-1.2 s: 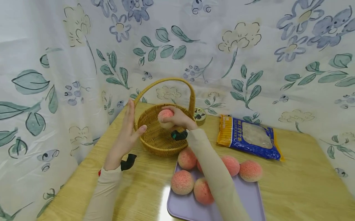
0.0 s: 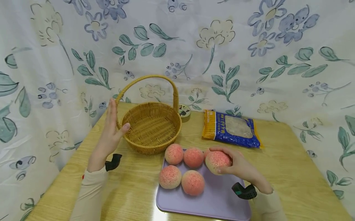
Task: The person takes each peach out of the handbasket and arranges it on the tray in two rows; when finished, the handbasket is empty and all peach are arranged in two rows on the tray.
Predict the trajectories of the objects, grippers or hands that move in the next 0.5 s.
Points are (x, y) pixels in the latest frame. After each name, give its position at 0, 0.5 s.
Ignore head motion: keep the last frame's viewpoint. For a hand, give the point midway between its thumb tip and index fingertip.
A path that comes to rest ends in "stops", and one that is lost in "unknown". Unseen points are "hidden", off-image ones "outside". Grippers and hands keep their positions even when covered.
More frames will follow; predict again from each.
pink and cream peach: (218, 162) (216, 175)
right hand: (208, 159) (206, 174)

